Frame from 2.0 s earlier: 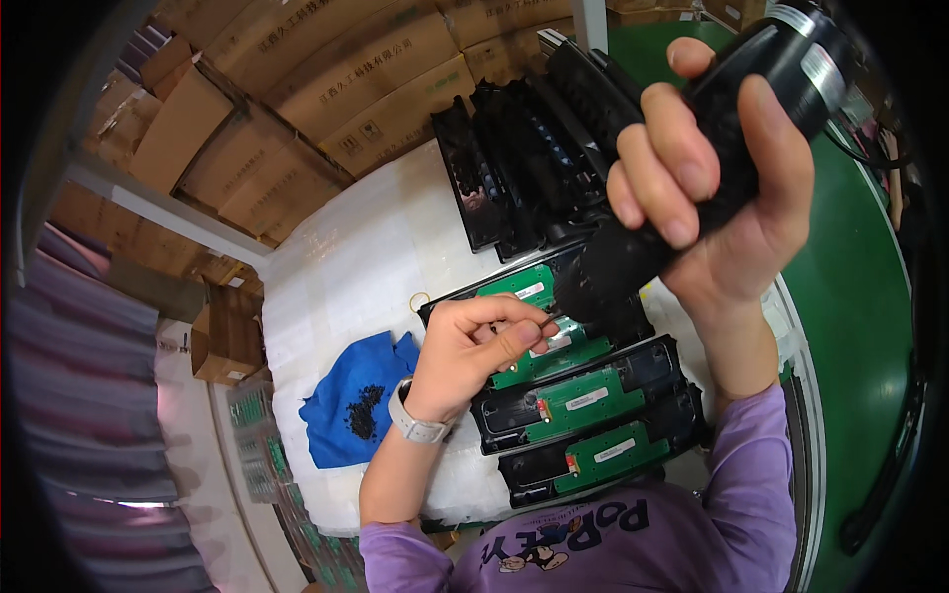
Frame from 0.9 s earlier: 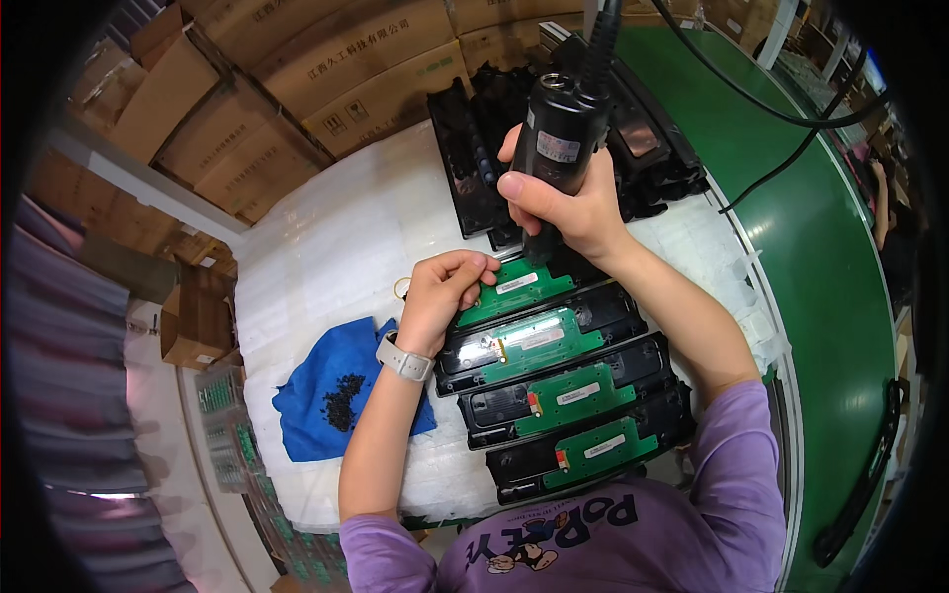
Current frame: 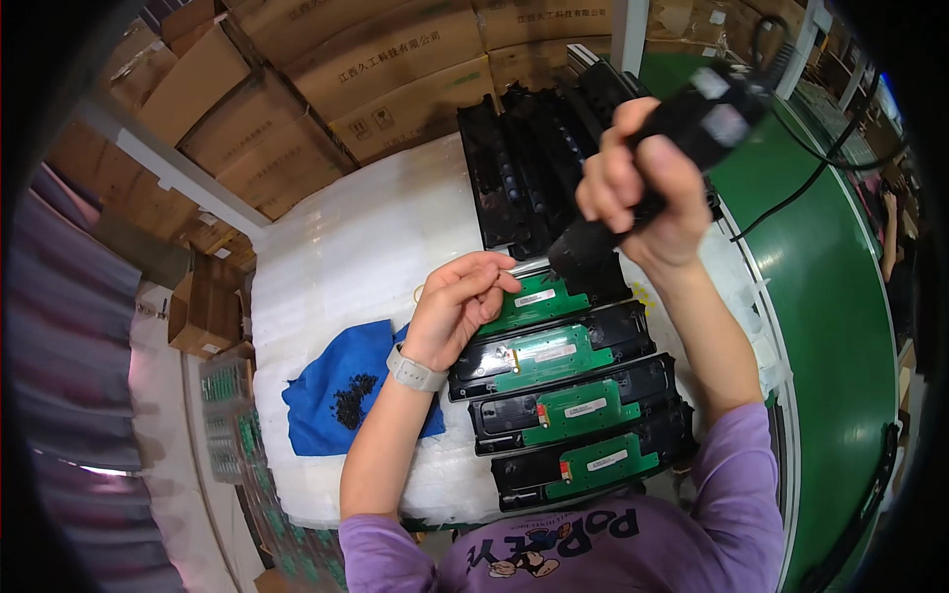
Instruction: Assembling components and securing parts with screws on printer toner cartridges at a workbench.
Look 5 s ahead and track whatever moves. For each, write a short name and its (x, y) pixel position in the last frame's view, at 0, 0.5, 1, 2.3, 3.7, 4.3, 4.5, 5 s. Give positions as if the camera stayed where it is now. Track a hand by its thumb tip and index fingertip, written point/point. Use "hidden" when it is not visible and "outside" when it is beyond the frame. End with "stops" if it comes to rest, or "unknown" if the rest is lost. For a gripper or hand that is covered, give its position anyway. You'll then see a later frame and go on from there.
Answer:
black electric screwdriver: (660, 166) (674, 183) (660, 186) (629, 228) (678, 196) (637, 186) (595, 202) (566, 220)
left hand: (491, 264)/(511, 262) (514, 289)/(529, 280) (523, 305)/(527, 292) (480, 269)/(488, 270) (513, 278)/(519, 292) (456, 254)/(481, 254) (449, 251)/(463, 246) (457, 261)/(470, 259)
right hand: (656, 138)/(617, 122) (707, 129)/(667, 116) (681, 127)/(646, 118) (575, 270)/(585, 242) (678, 155)/(636, 131) (588, 192)/(576, 168) (547, 231)/(548, 204) (512, 270)/(520, 247)

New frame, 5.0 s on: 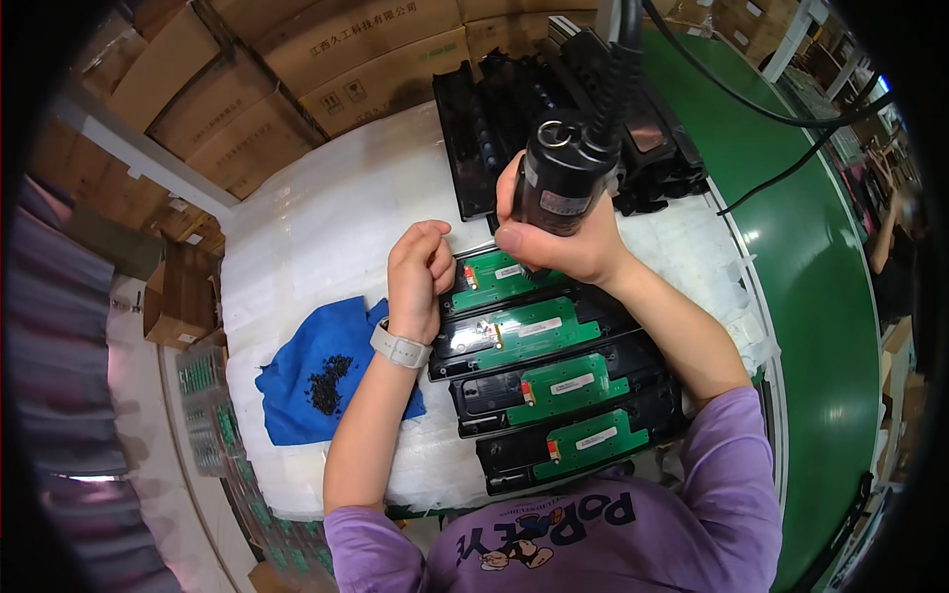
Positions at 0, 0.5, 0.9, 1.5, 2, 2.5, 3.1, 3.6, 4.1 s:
black electric screwdriver: (558, 185) (607, 167) (696, 156) (659, 172) (660, 161) (704, 156) (716, 158) (701, 165) (669, 164)
left hand: (435, 232)/(449, 229) (452, 226)/(466, 236) (496, 256)/(509, 245) (515, 265)/(533, 263) (499, 252)/(534, 256) (505, 255)/(518, 260) (517, 265)/(529, 257) (526, 283)/(535, 268) (526, 301)/(529, 287)
right hand: (498, 238)/(506, 214) (554, 203)/(548, 170) (730, 113)/(691, 83) (676, 130)/(631, 115) (686, 107)/(652, 98) (744, 108)/(706, 89) (759, 117)/(725, 89) (722, 130)/(681, 100) (666, 113)/(629, 105)

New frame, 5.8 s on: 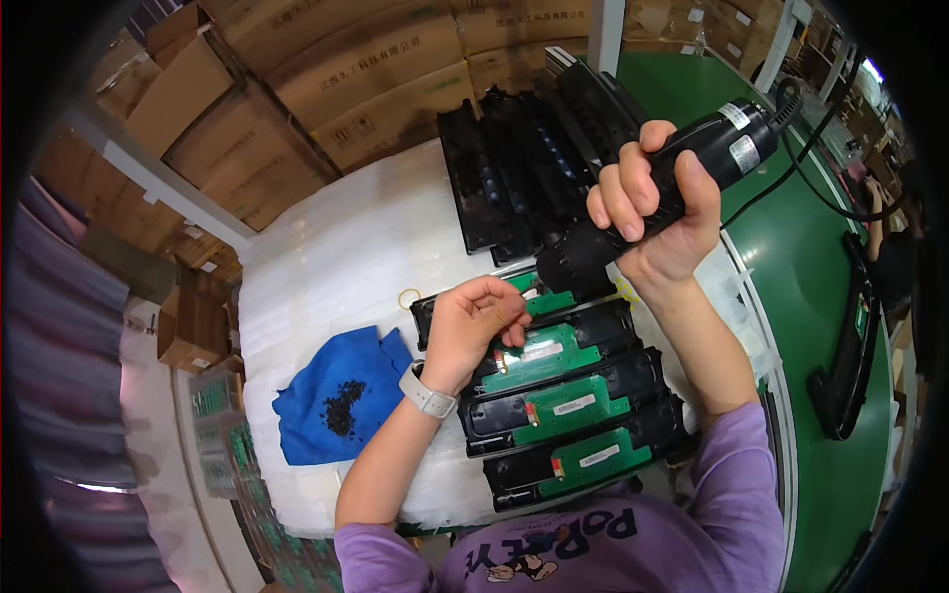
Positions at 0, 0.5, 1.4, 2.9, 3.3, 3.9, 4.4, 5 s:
black electric screwdriver: (660, 196) (643, 196) (560, 254) (634, 238) (673, 223) (628, 207) (538, 228) (508, 233)
left hand: (518, 295)/(521, 300) (520, 297)/(523, 302) (445, 260)/(455, 248) (500, 279)/(540, 288) (512, 292)/(523, 292) (499, 331)/(502, 299) (344, 403)/(331, 397) (327, 382)/(323, 385)
right hand: (693, 155)/(659, 138) (654, 151)/(628, 143) (494, 296)/(498, 257) (663, 249)/(595, 207) (728, 200)/(659, 162) (650, 142)/(608, 142) (487, 253)/(489, 230) (461, 272)/(471, 252)

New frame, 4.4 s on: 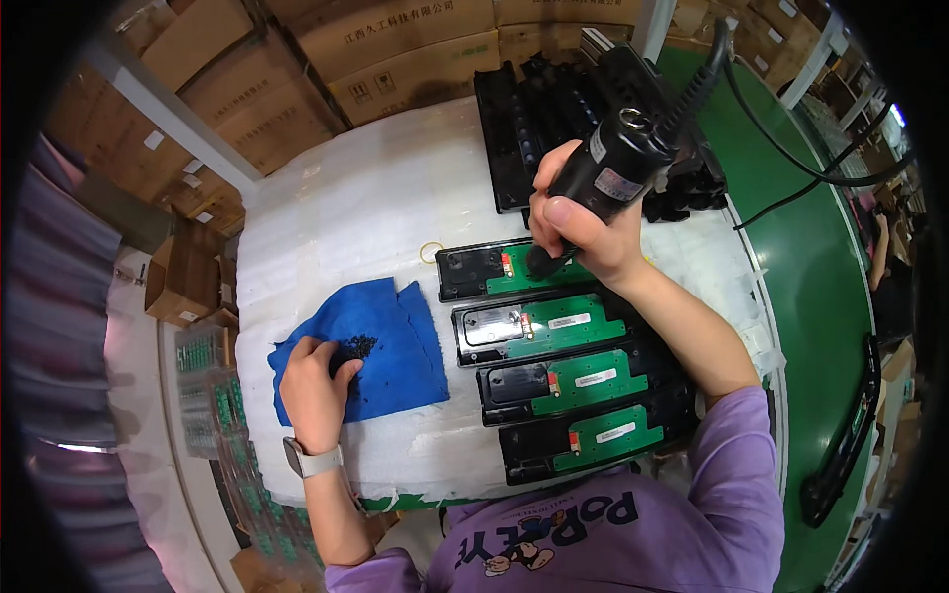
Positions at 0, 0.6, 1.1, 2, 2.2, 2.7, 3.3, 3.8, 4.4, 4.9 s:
black electric screwdriver: (598, 185) (566, 186) (602, 173) (662, 203) (662, 202) (642, 199) (630, 177) (595, 147) (565, 153) (612, 152)
left hand: (347, 361)/(333, 354) (331, 337)/(326, 340) (436, 303)/(448, 307) (497, 307)/(507, 310) (497, 311)/(504, 313) (504, 319)/(506, 316) (472, 290)/(480, 299) (490, 261)/(492, 252) (485, 255)/(488, 250) (479, 255)/(484, 248)
right hand: (545, 203)/(544, 182) (512, 221)/(523, 202) (546, 218)/(536, 181) (698, 173)/(635, 150) (694, 170)/(633, 148) (659, 149)/(614, 141) (635, 125)/(600, 127) (553, 157)/(552, 148) (521, 182)/(531, 178) (569, 174)/(561, 153)

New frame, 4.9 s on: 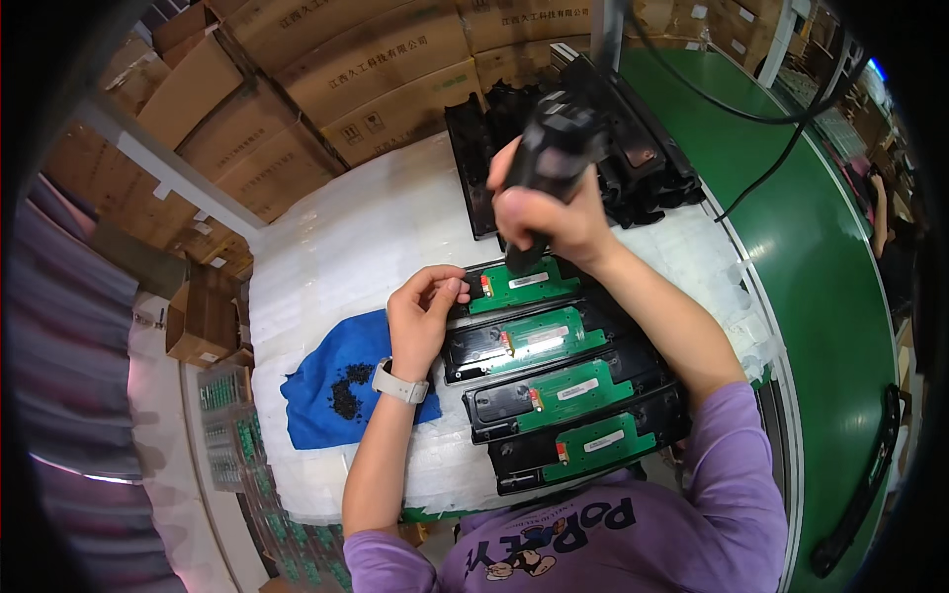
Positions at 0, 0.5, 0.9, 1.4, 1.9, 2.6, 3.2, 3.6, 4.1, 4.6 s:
black electric screwdriver: (546, 170) (592, 179) (556, 188) (527, 166) (481, 183) (483, 195) (654, 201) (633, 221) (612, 229) (536, 206)
left hand: (457, 282)/(462, 275) (486, 309)/(487, 296) (473, 316)/(469, 307) (410, 349)/(392, 331) (346, 388)/(338, 387) (367, 351)/(375, 355) (491, 328)/(504, 333) (497, 337)/(508, 332) (495, 342)/(502, 331) (448, 319)/(451, 316)
right hand: (505, 200)/(499, 180) (598, 127)/(555, 133) (556, 135)/(532, 145) (484, 178)/(477, 172) (437, 214)/(450, 206) (449, 240)/(454, 218) (699, 197)/(617, 169) (667, 223)/(590, 190) (648, 182)/(589, 171) (493, 230)/(482, 199)

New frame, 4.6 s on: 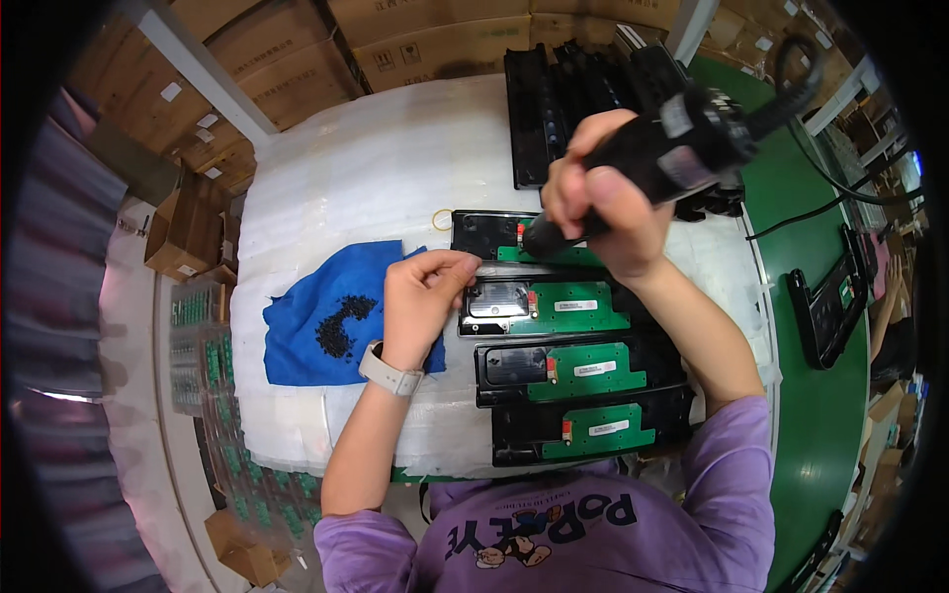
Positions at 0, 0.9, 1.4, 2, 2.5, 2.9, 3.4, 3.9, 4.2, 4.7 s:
black electric screwdriver: (641, 166) (506, 218) (709, 207) (699, 227) (650, 213) (608, 212) (577, 218) (653, 218) (715, 231) (704, 234)
left hand: (475, 264)/(477, 262) (449, 247)/(458, 241) (501, 283)/(513, 273) (530, 316)/(537, 299) (456, 257)/(473, 243) (466, 257)/(485, 267) (500, 283)/(497, 277) (499, 276)/(499, 287) (518, 299)/(516, 305) (526, 309)/(519, 308)
right hand: (595, 175)/(578, 141) (446, 273)/(450, 224) (751, 194)/(697, 153) (739, 189)/(698, 169) (580, 244)/(579, 206) (534, 263)/(545, 233) (519, 270)/(526, 238) (597, 252)/(580, 208) (772, 195)/(722, 164) (758, 205)/(707, 168)

